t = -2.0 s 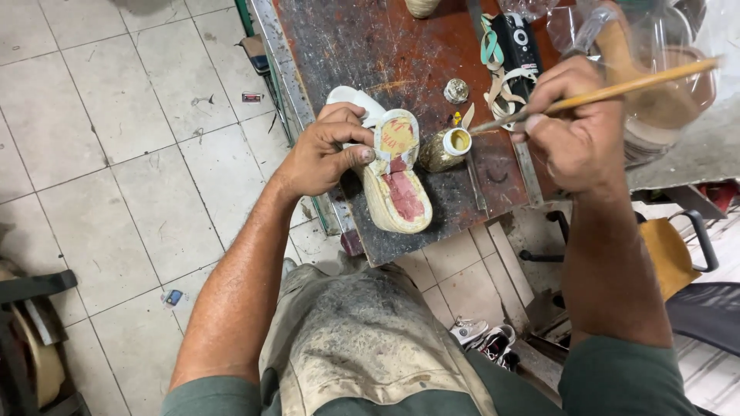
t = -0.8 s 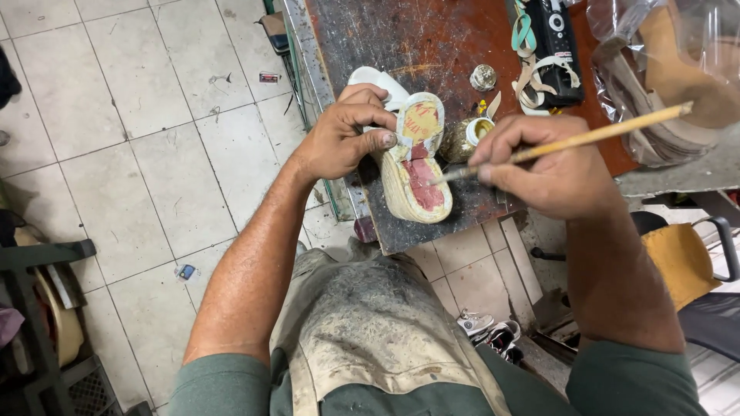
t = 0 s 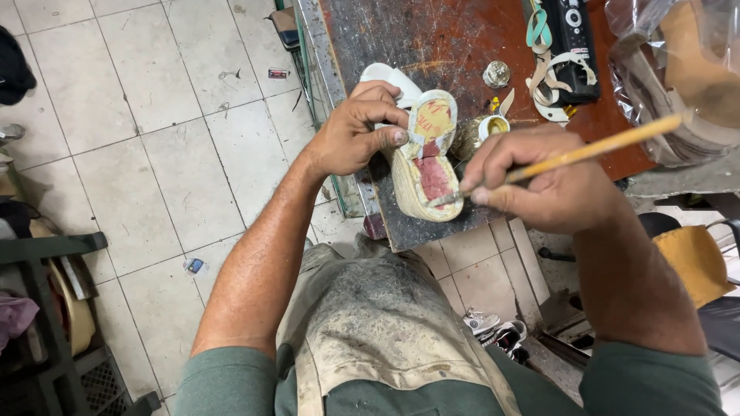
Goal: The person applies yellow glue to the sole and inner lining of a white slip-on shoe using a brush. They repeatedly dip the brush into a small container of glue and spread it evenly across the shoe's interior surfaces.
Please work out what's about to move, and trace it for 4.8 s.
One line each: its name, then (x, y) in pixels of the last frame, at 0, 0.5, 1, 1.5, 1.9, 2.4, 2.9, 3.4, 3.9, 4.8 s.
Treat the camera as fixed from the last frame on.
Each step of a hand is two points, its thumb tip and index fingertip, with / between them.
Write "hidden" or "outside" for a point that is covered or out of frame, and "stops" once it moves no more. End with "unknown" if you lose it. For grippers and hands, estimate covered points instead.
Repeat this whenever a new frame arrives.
long wooden-handled glue brush: (555, 162) (545, 122) (669, 93) (597, 94) (621, 149) (561, 166) (589, 161) (553, 168) (551, 157) (507, 152)
right hand: (473, 192)/(486, 195) (469, 172)/(483, 169) (546, 114)/(571, 118) (548, 110)/(558, 99) (617, 129)/(612, 146) (491, 196)/(499, 190) (497, 166)/(512, 176) (481, 160)/(507, 160) (469, 147)/(490, 158) (447, 120)/(469, 137)

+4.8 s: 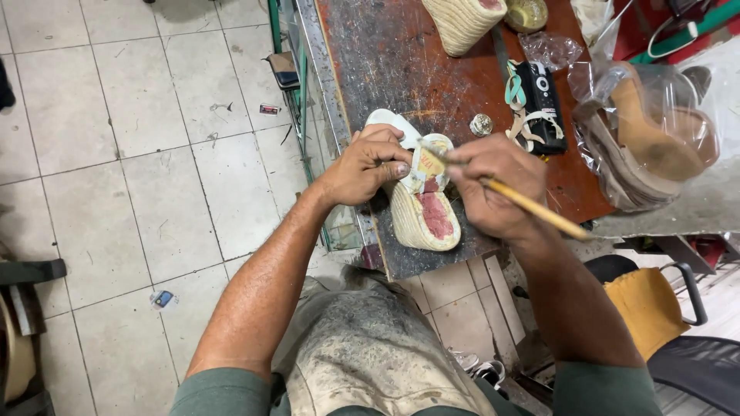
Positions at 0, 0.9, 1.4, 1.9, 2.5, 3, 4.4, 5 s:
long wooden-handled glue brush: (503, 190) (557, 183) (531, 169) (579, 165) (550, 195) (561, 180) (551, 172) (539, 107)
left hand: (407, 167)/(416, 162) (407, 168)/(414, 165) (408, 179)/(400, 176) (410, 176)/(401, 176) (408, 178)/(399, 177) (408, 177)/(400, 176) (410, 179)/(420, 148) (410, 176)/(420, 147)
right hand: (452, 160)/(470, 176) (497, 168)/(519, 184) (509, 167)/(497, 173) (565, 160)/(573, 159) (490, 195)/(501, 192) (486, 186)/(499, 188) (489, 161)/(501, 175) (465, 119)/(485, 124)

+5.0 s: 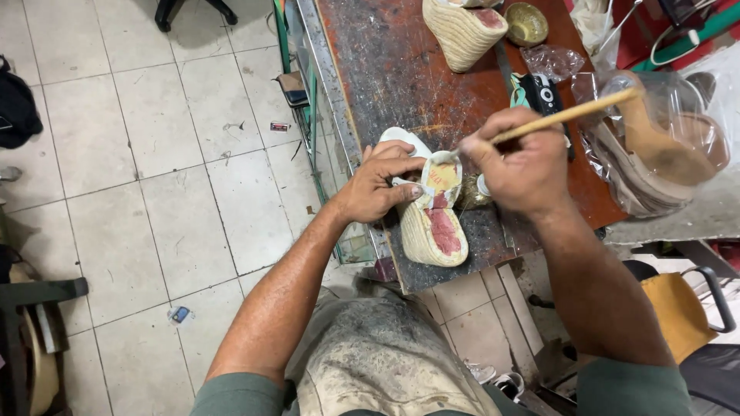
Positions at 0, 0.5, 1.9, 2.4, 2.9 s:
long wooden-handled glue brush: (541, 124) (522, 175) (508, 180) (517, 191) (544, 182)
right hand: (470, 136)/(490, 141) (458, 177)/(464, 187) (434, 179)/(448, 185) (440, 181)/(455, 191) (454, 192)/(469, 194)

